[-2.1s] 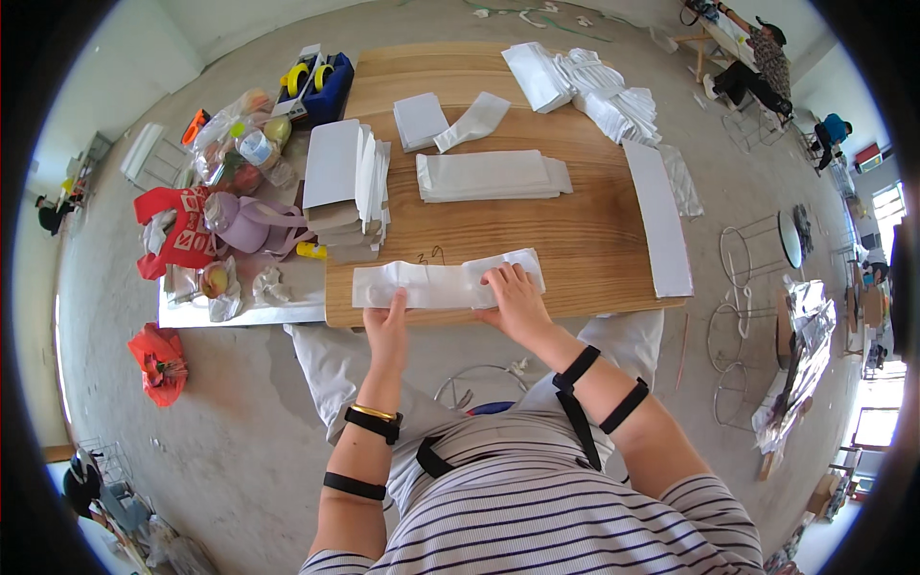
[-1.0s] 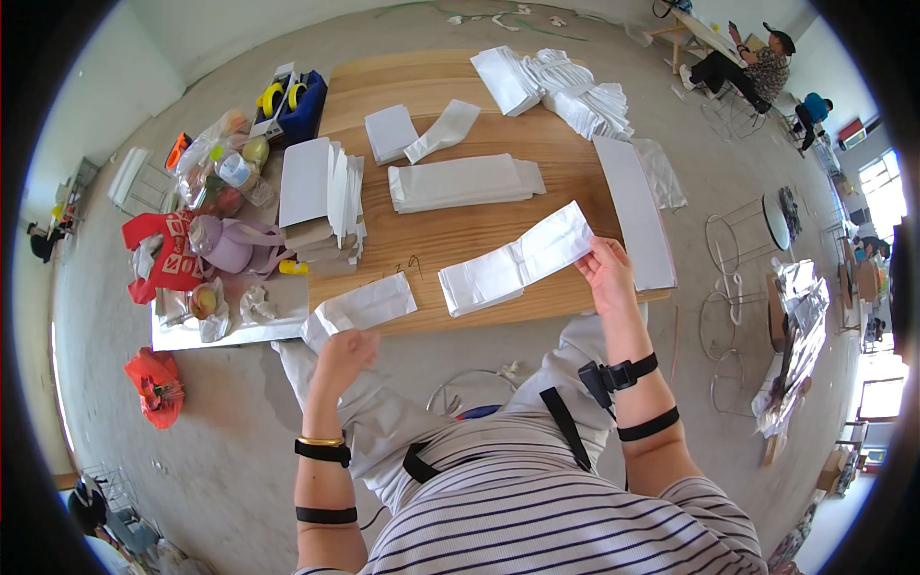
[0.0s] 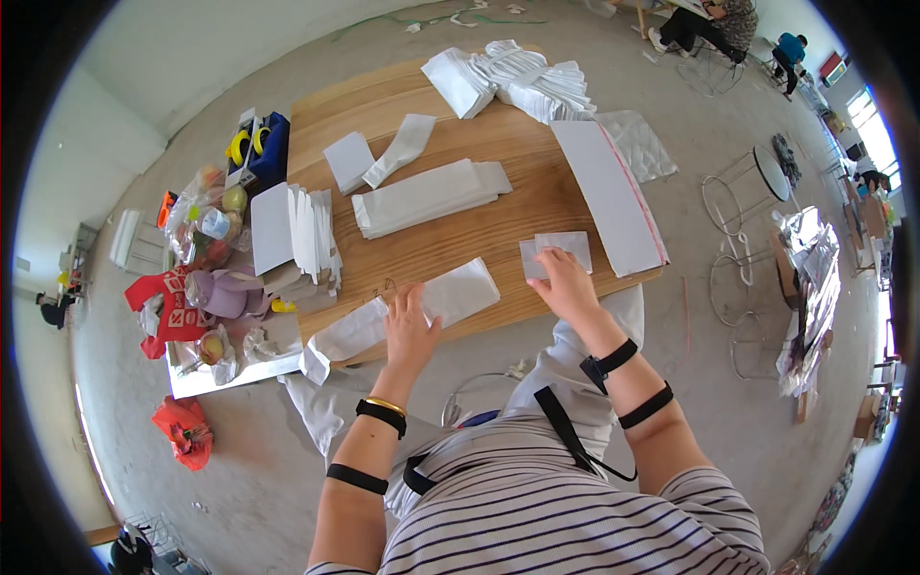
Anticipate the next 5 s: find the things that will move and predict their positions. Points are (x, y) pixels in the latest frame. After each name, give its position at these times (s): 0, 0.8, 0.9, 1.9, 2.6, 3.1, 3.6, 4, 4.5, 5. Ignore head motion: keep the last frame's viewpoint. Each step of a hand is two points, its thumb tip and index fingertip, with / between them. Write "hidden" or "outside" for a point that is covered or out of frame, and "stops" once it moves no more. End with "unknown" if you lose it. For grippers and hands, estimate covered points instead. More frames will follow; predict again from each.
white paper strip: (346, 335) (346, 335) (346, 335) (346, 335) (346, 335) (346, 335) (346, 335) (348, 333) (378, 327) (408, 312)
stack of folded white paper strips: (460, 293) (455, 295) (454, 295) (450, 293) (452, 297) (426, 251) stops
left hand: (436, 318)/(420, 287) (443, 321)/(417, 298) (443, 320)/(417, 298) (444, 306)/(396, 283) (433, 300)/(435, 301) (392, 258)/(383, 245) (412, 346)/(377, 315) (426, 347)/(404, 310) (438, 318)/(406, 280) (323, 316)/(351, 290)
right hand: (536, 273)/(543, 262) (476, 282)/(497, 261) (476, 282)/(497, 261) (466, 287)/(474, 275) (475, 291)/(474, 288) (448, 242)/(450, 243) (477, 231)/(483, 222) (553, 284)/(555, 275) (534, 298)/(537, 280) (450, 288)/(461, 265)

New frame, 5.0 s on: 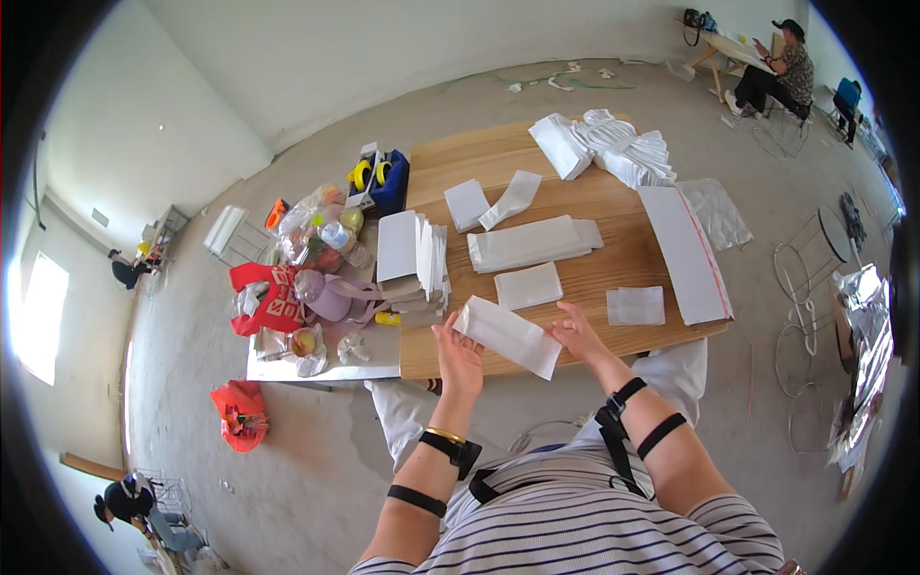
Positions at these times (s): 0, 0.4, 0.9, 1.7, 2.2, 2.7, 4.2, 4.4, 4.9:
white paper strip: (506, 336) (492, 368) (492, 339) (507, 333) (477, 339) stops
white paper strip: (635, 306) (635, 306) (635, 306) (636, 304) (638, 305) (635, 306) (562, 333) (532, 334) (562, 327)
left hand: (432, 326)/(458, 311) (471, 339)/(454, 333) (439, 324)/(425, 317) (503, 363)/(499, 338) (539, 373)/(533, 342) (554, 356)/(554, 340) (548, 314)/(547, 319) (501, 313)/(497, 320) (515, 332)/(504, 334)
right hand: (544, 324)/(554, 307) (520, 351)/(530, 336) (535, 349)/(535, 346) (625, 304)/(631, 302) (629, 311)/(640, 311) (625, 313)/(630, 312) (568, 308)/(568, 294) (574, 342)/(578, 336) (604, 312)/(609, 309)

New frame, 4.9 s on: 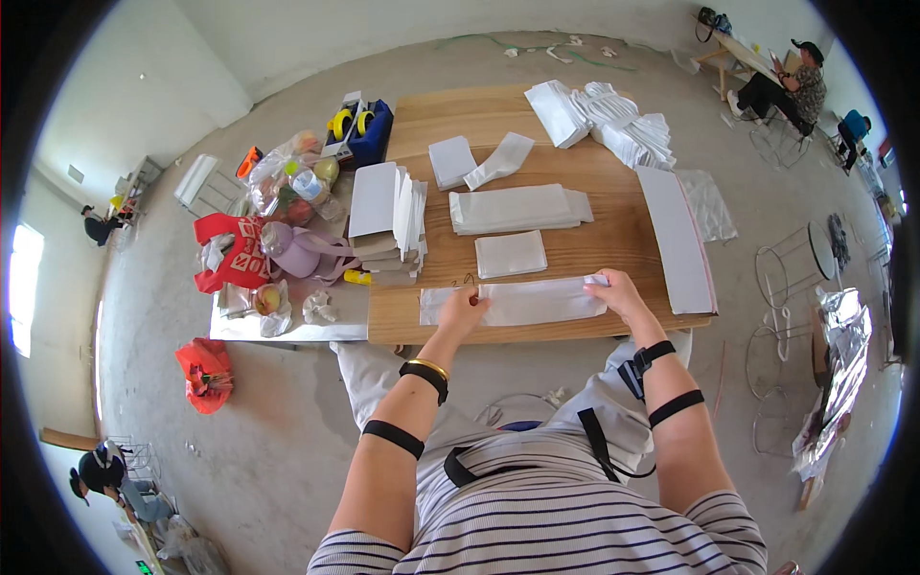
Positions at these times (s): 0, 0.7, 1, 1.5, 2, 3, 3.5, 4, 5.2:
white paper strip: (440, 305) (440, 305) (440, 305) (440, 305) (440, 305) (448, 306) (472, 298) (505, 292) (511, 299)
left hand: (490, 301)/(478, 303) (513, 343)/(502, 298) (512, 347)/(499, 302) (513, 349)/(503, 304) (513, 349)/(502, 304) (427, 316)/(416, 318) (455, 302)/(440, 292) (521, 310)/(510, 294) unknown
right hand: (585, 289)/(590, 286) (590, 297)/(597, 283) (589, 294)/(595, 281) (588, 294)/(596, 278) (530, 323)/(541, 286) (477, 337)/(485, 293) (495, 319)/(501, 285) (529, 303)/(533, 313) (539, 301)/(548, 301)

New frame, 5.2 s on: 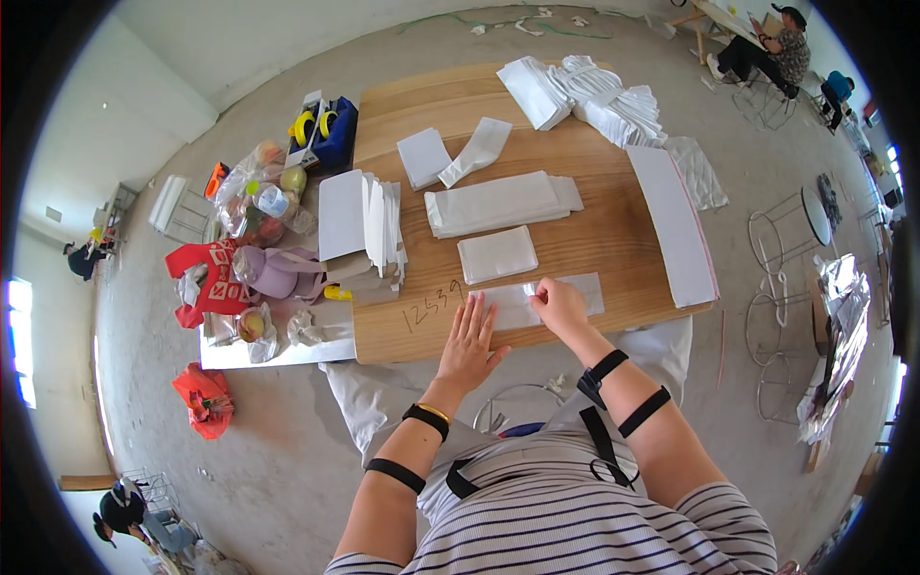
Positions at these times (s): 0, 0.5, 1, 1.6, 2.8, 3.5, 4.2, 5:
right hand: (531, 298)/(540, 296) (534, 295)/(544, 293) (571, 299)/(589, 293) (573, 298)/(591, 291) (511, 315)/(524, 295) (499, 335)/(508, 289) unknown

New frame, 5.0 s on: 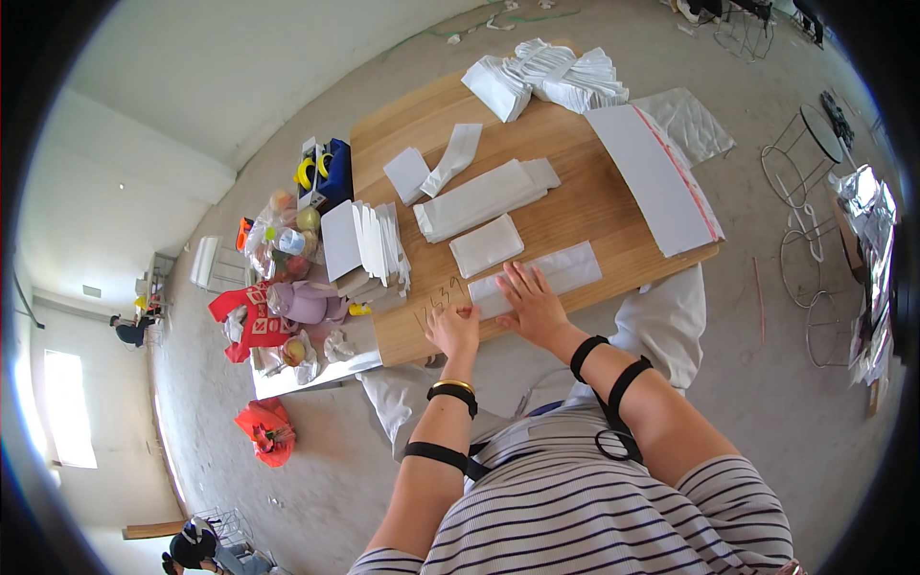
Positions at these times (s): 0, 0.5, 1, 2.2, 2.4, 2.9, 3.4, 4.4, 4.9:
left hand: (477, 310)/(467, 312) (483, 311)/(474, 315) (480, 301)/(469, 303) (475, 297)/(466, 300) (486, 295)/(476, 299) (489, 293)/(482, 298) (474, 295)/(453, 292) (476, 274)/(456, 274) (475, 276)/(452, 270)

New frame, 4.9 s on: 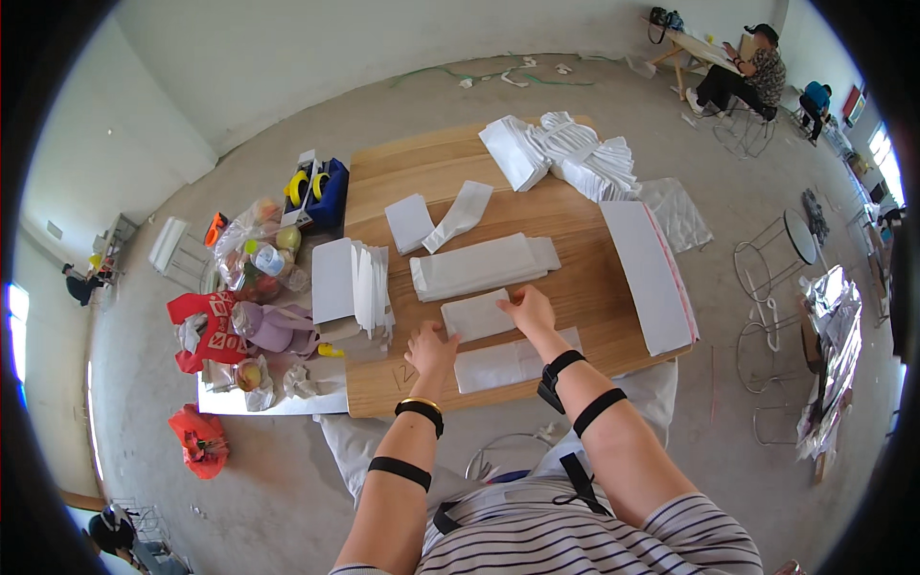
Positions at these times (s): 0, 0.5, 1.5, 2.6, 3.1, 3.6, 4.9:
stack of folded white paper strips: (479, 315) (477, 317) (464, 318) (563, 299) (558, 315) (562, 318) (564, 325)
white paper strip: (461, 216) (461, 216) (461, 216) (450, 246) (459, 354) (452, 359) (438, 371)
left hand: (458, 337)/(436, 327) (458, 340)/(436, 329) (448, 306)/(461, 294) (432, 250)/(430, 248) (405, 359)/(406, 364) (396, 367)/(390, 375) (498, 364)/(491, 360)
right hand: (500, 304)/(515, 298) (492, 304)/(507, 291) (491, 320)/(487, 315) (574, 321)/(569, 316) (575, 332)/(571, 325) stops

